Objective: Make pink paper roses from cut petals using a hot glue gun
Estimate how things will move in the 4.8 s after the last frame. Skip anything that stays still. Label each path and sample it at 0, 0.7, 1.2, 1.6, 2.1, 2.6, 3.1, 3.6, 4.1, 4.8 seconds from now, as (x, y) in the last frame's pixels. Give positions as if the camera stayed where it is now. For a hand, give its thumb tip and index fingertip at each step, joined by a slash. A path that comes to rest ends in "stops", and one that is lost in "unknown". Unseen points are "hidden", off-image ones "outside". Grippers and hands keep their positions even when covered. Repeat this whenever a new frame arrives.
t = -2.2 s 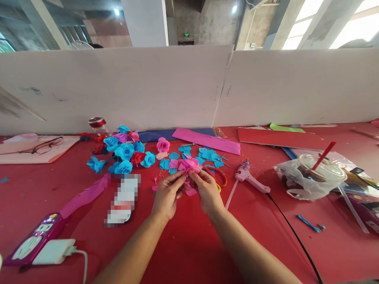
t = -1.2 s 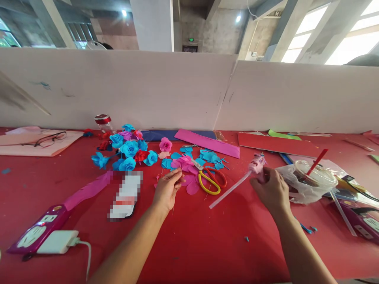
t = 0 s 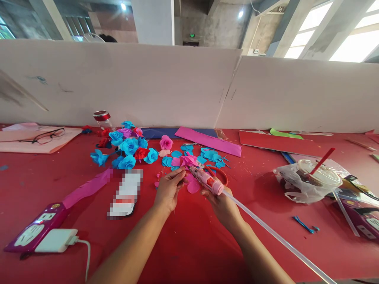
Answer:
pink paper rose on a thin stem: (189, 162) (189, 161) (185, 159) (184, 155) (191, 161) (192, 161) (188, 162) stops
pink hot glue gun: (210, 181) (211, 181) (240, 175) (246, 178) stops
right hand: (200, 187)/(200, 176) (202, 187)/(202, 176) (243, 184)/(245, 184) (200, 172)/(196, 169) (193, 168)/(191, 168) (193, 168)/(192, 170) (192, 170)/(191, 171) (189, 171)/(189, 173) stops

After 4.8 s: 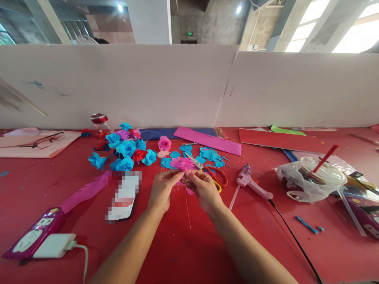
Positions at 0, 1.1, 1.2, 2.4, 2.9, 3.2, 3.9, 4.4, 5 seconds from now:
pink paper rose on a thin stem: (183, 164) (184, 178) (183, 174) (181, 166) (177, 171) (178, 171) (178, 170) (174, 161) (185, 164)
left hand: (184, 172)/(184, 171) (182, 180)/(185, 181) (184, 179)/(186, 176) (186, 175)/(185, 174) (181, 174)/(180, 170) (181, 173)/(179, 178) (184, 173)/(181, 173) (179, 168)/(180, 171) (187, 175)/(188, 181)
right hand: (186, 173)/(186, 175) (191, 181)/(185, 180) (190, 179)/(186, 178) (187, 174)/(187, 175) (187, 182)/(180, 178) (197, 171)/(190, 177) (201, 167)/(194, 177) (193, 170)/(191, 175) (196, 171)/(193, 170)

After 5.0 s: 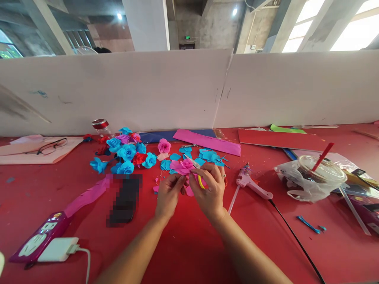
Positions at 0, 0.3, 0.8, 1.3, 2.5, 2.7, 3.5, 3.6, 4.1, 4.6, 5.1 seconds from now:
pink paper rose on a thin stem: (183, 166) (182, 168) (177, 170) (159, 155) (161, 157) (160, 158) (162, 161) (163, 161) (167, 163) stops
left hand: (185, 177)/(187, 183) (183, 176)/(185, 180) (178, 175)/(179, 175) (163, 165)/(164, 167) (166, 166)/(166, 167) (173, 170)/(171, 167) (179, 174)/(174, 172) (180, 174)/(174, 173) (181, 173)/(178, 174) stops
right hand: (194, 173)/(191, 172) (194, 175)/(191, 174) (193, 180)/(189, 179) (201, 169)/(197, 169) (192, 178)/(190, 178) (190, 174)/(187, 173) (187, 174)/(185, 166) (187, 173)/(186, 165) (187, 173)/(187, 164) (185, 177)/(186, 165) (186, 176)/(186, 165)

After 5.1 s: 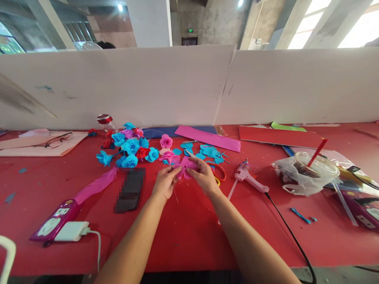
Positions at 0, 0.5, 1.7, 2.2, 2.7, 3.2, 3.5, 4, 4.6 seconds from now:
pink paper rose on a thin stem: (170, 158) (171, 159) (169, 154) (167, 156) (165, 158) (170, 156) (152, 152) (169, 159) (163, 156)
pink paper petal: (186, 165) (186, 164) (191, 165) (191, 163) (187, 160) (181, 185) (198, 161) (186, 166) (184, 168)
left hand: (183, 168)/(180, 167) (186, 170)/(184, 168) (175, 161)/(180, 162) unknown
right hand: (187, 169)/(188, 159) (187, 170)/(186, 159) (195, 160)/(194, 161) (194, 160)/(196, 161) (196, 162)/(197, 161) (182, 182)/(184, 180) (200, 160)/(203, 161) (189, 166)/(189, 166) (190, 170)/(192, 172)

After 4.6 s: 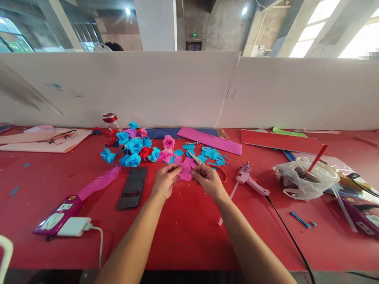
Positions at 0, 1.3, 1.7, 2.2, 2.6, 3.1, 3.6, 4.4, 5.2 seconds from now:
pink paper rose on a thin stem: (166, 156) (183, 174) (184, 174) (185, 174) (185, 174) (186, 174) (186, 174) (185, 174) (181, 161)
pink hot glue gun: (244, 175) (215, 200) (214, 202) (212, 200) (213, 196) (216, 193) (215, 198) (236, 182) (248, 175)
pink paper petal: (186, 169) (191, 196) (191, 197) (191, 196) (192, 196) (192, 196) (192, 196) (192, 196) (190, 170)
left hand: (183, 167)/(179, 167) (192, 194)/(188, 189) (191, 196)/(188, 190) (192, 196)/(188, 191) (190, 197)/(187, 191) (191, 197)/(187, 191) (191, 197)/(187, 191) (192, 195)/(188, 190) (191, 178)/(190, 178)
right hand: (192, 170)/(194, 172) (217, 210)/(222, 217) (214, 210)/(222, 217) (211, 207)/(227, 214) (213, 203)/(228, 211) (215, 198)/(227, 206) (215, 205)/(226, 214) (236, 189)/(238, 188) (192, 180)/(191, 176)

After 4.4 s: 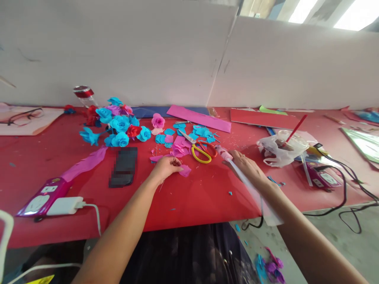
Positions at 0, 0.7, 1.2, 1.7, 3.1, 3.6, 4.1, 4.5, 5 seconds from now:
pink paper rose on a thin stem: (177, 151) (173, 136) (172, 148) hidden (185, 141) (185, 141) (183, 141) (183, 135) (184, 138)
pink hot glue gun: (225, 155) (236, 149) stops
pink paper petal: (185, 170) (182, 145) (197, 139) (203, 135) (197, 135) (195, 134) (194, 135) hidden hidden
left hand: (185, 169)/(181, 165) (184, 153)/(183, 154) (170, 149)/(174, 146) unknown
right hand: (225, 161)/(227, 160) (185, 154)/(183, 151) (200, 135)/(197, 137) (209, 132)/(207, 135) (202, 135)/(197, 138) (201, 134)/(195, 135) (202, 142)/(198, 135) (195, 140)/(192, 138) (192, 145)/(191, 142)

